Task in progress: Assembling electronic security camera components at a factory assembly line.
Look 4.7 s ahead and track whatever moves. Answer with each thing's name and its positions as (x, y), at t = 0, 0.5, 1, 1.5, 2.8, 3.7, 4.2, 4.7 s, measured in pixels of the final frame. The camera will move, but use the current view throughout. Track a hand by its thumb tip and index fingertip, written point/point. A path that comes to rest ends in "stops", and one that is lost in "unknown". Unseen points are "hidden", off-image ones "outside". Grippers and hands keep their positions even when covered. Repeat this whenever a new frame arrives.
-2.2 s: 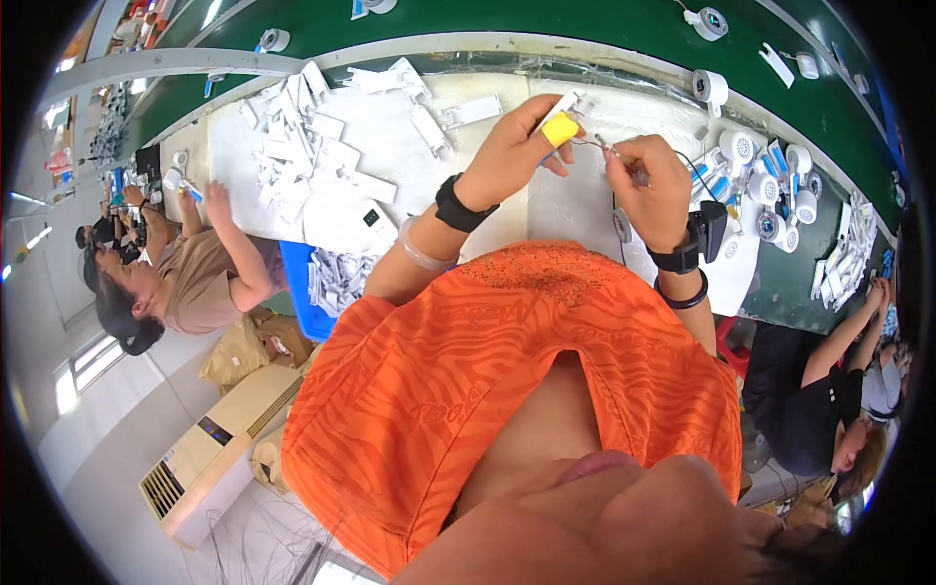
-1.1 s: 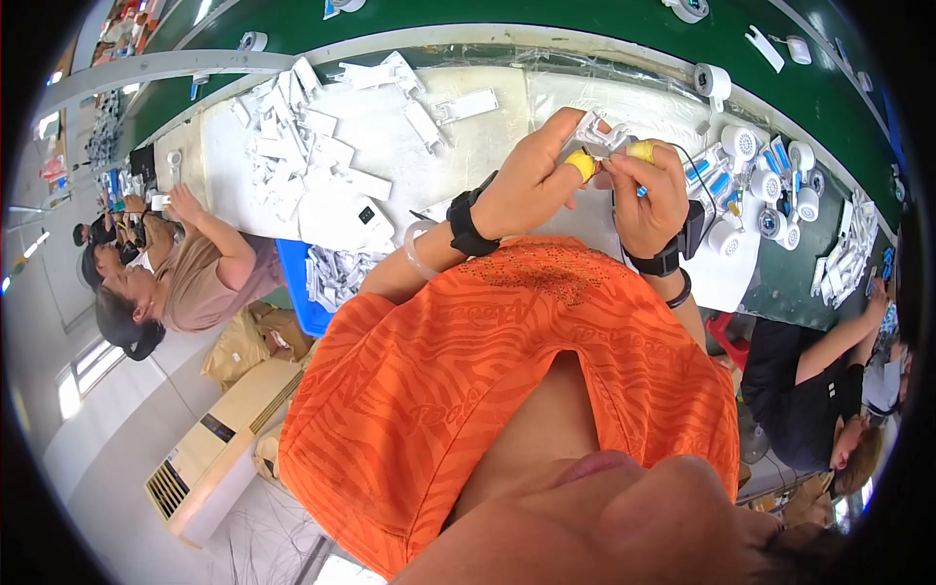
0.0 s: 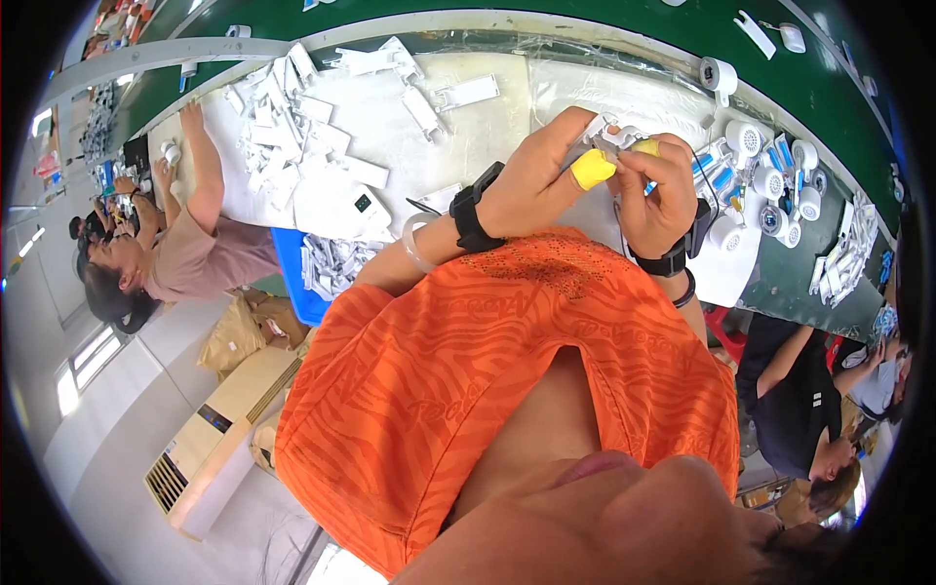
white camera head wired to battery housing: (611, 139) (614, 140) (593, 125) (576, 123) (545, 41) outside stops
white camera head wired to battery housing: (723, 10) (723, 10) (723, 10) (723, 10) (723, 10) outside (531, 83) (532, 169)
left hand: (598, 157)/(612, 132) (594, 145)/(611, 133) (593, 141)/(595, 117) (557, 126)/(556, 117) (517, 41)/(532, 41) outside (544, 113)/(555, 81) (561, 178)/(578, 113)
right hand: (611, 162)/(625, 154) (608, 163)/(621, 160) (633, 122)/(598, 104) (587, 132)/(606, 96) (560, 40)/(580, 9) outside (570, 100)/(573, 109) (599, 151)/(582, 162)

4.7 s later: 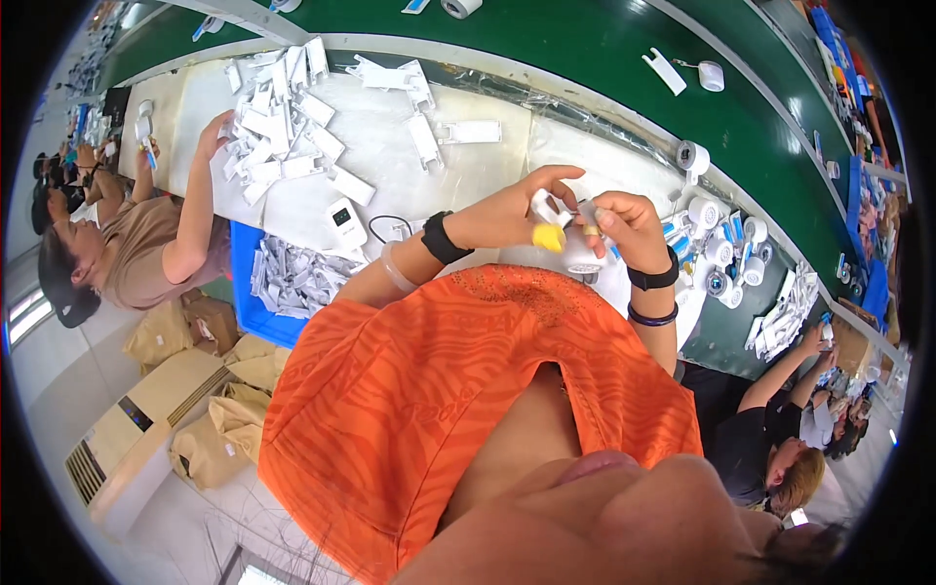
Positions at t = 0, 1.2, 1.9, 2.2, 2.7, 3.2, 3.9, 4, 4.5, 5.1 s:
white camera head wired to battery housing: (563, 219) (561, 192) (569, 189) (571, 185) (571, 185) (574, 185) stops
left hand: (565, 230)/(586, 177) (550, 188)/(571, 175) (553, 202)/(576, 185) (551, 202)/(579, 179) (548, 209)/(579, 177) (551, 210)/(581, 179) (555, 215)/(580, 186) (549, 212)/(579, 188) (564, 218)/(581, 187) (580, 217)/(581, 184)
right hand: (599, 212)/(580, 219) (597, 206)/(603, 194) (589, 209)/(594, 200) (589, 209)/(594, 200) stops

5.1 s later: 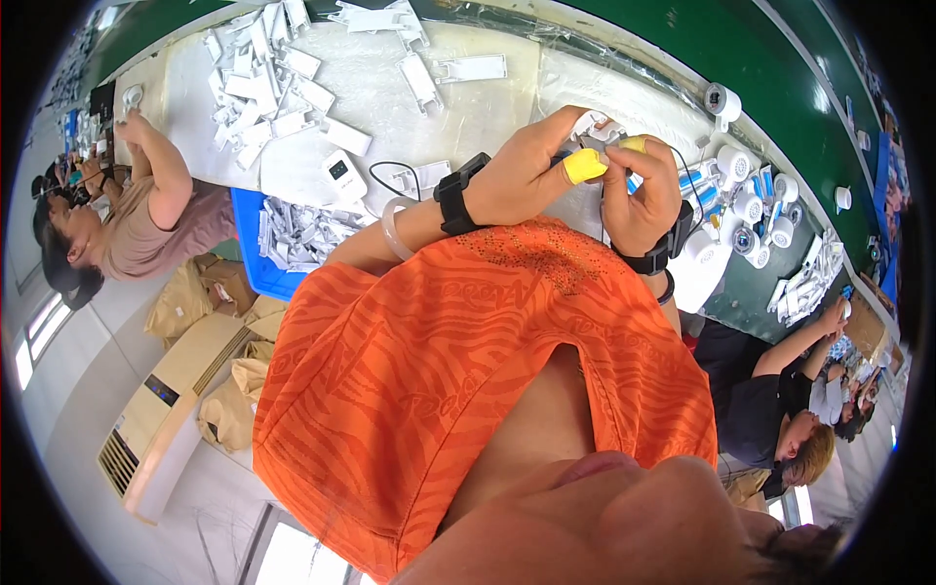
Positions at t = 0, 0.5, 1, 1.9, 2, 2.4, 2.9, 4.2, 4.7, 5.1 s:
white camera head wired to battery housing: (595, 132) (600, 134) (598, 136) (598, 143) (600, 145) (603, 144) (603, 146) (604, 147) (528, 35) outside
left hand: (598, 165)/(599, 125) (586, 152)/(600, 129) (601, 170)/(605, 125) (607, 181)/(618, 125) (608, 182)/(619, 125) (609, 182)/(620, 125) (607, 183)/(623, 128) (592, 157)/(607, 144) (521, 10)/(537, 10) outside
right hand: (601, 158)/(612, 150) (598, 159)/(610, 152) (601, 158)/(612, 151) (611, 170)/(621, 163) (609, 171)/(619, 164) (608, 174)/(617, 164) (605, 171)/(615, 162) (604, 171)/(614, 164) (608, 140)/(612, 120) (579, 116)/(577, 103)

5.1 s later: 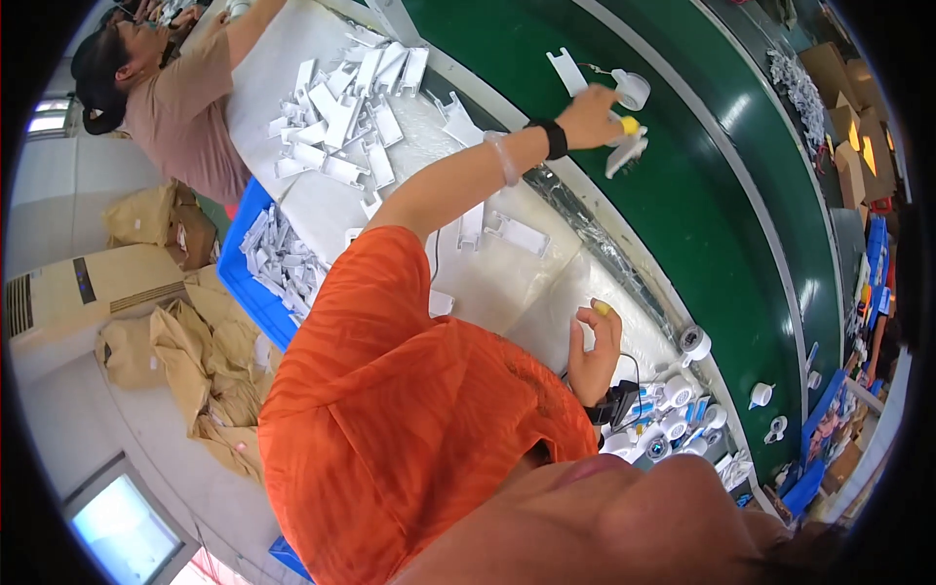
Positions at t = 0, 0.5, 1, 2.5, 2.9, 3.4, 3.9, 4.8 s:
white camera head wired to battery housing: (594, 79) (584, 73) (600, 112) (586, 450) (596, 461) (600, 456) (596, 457) hidden
left hand: (617, 117)/(615, 93) (567, 67)/(559, 45) (614, 110)/(635, 103) (563, 462)/(594, 444) (571, 473)/(603, 458) (577, 473)/(600, 456) (585, 474)/(595, 459) (651, 283)/(651, 276)
right hand: (579, 324)/(584, 314) (578, 314)/(582, 306) (593, 324)/(608, 312) (577, 461)/(588, 467) (582, 463)/(590, 472) (586, 456)/(594, 463) (583, 459)/(591, 466) (612, 421)/(619, 417)

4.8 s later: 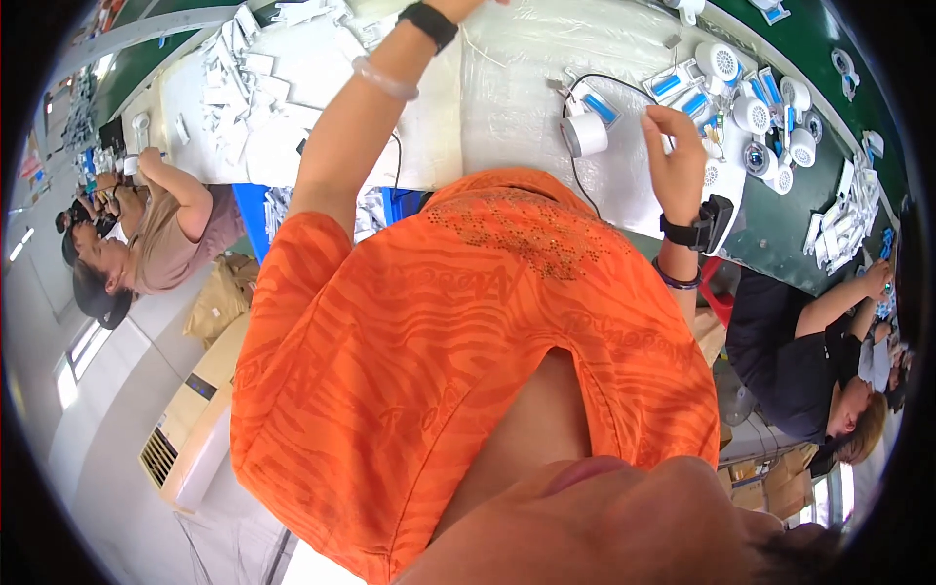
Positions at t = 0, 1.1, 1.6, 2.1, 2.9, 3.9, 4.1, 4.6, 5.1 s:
white camera head wired to battery housing: (588, 121) (590, 123) (581, 112) (594, 84) (598, 88) (602, 94) stops
left hand: outside (569, 114)/(594, 69) (560, 104)/(565, 72) (572, 92)/(584, 75) (577, 117)/(603, 85) (581, 120)/(600, 86) (584, 123)/(604, 94) (576, 120)/(596, 89) (601, 126)/(602, 90)
right hand: (651, 122)/(657, 113) (592, 120)/(582, 120) (599, 145)/(581, 133) (608, 121)/(620, 111) (609, 123)/(620, 116) stops

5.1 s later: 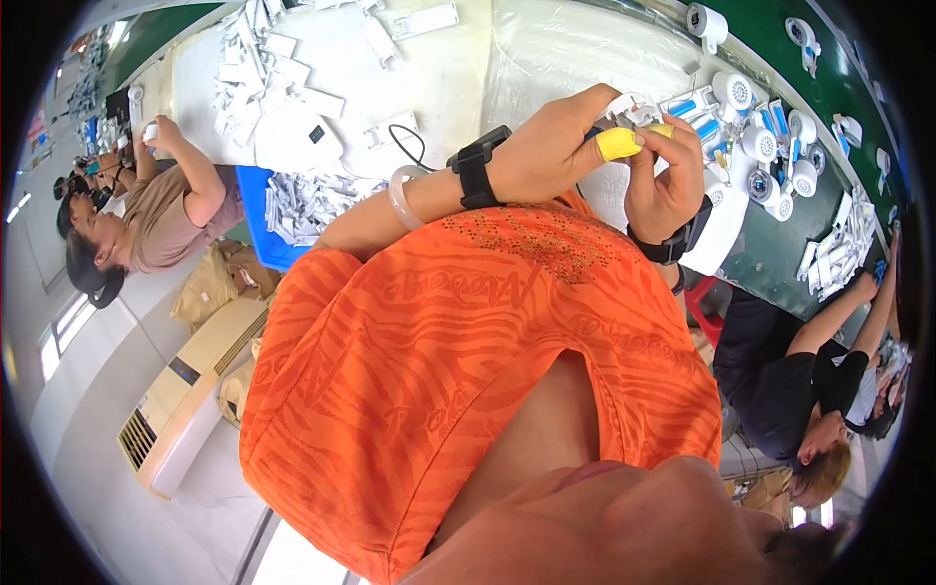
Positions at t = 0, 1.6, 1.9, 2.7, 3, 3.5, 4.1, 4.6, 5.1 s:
white camera head wired to battery housing: (708, 25) (701, 29) (620, 63) (608, 68) (619, 76) (628, 84) (624, 82) (620, 83) (578, 54)
left hand: (629, 142)/(630, 108) (617, 68)/(618, 44) (617, 89)/(620, 67) (599, 76)/(618, 64) (596, 99)/(632, 74) (599, 108)/(634, 83) (626, 106)/(634, 73) (617, 95)/(626, 78) (582, 62)/(597, 55)
right hand: (629, 136)/(639, 132) (695, 56)/(687, 45) (640, 67)/(643, 58) (634, 103)/(646, 91) (631, 110)/(639, 99) (632, 114)/(640, 102) (634, 114)/(640, 98) (625, 112)/(633, 101) (606, 83)/(611, 66)

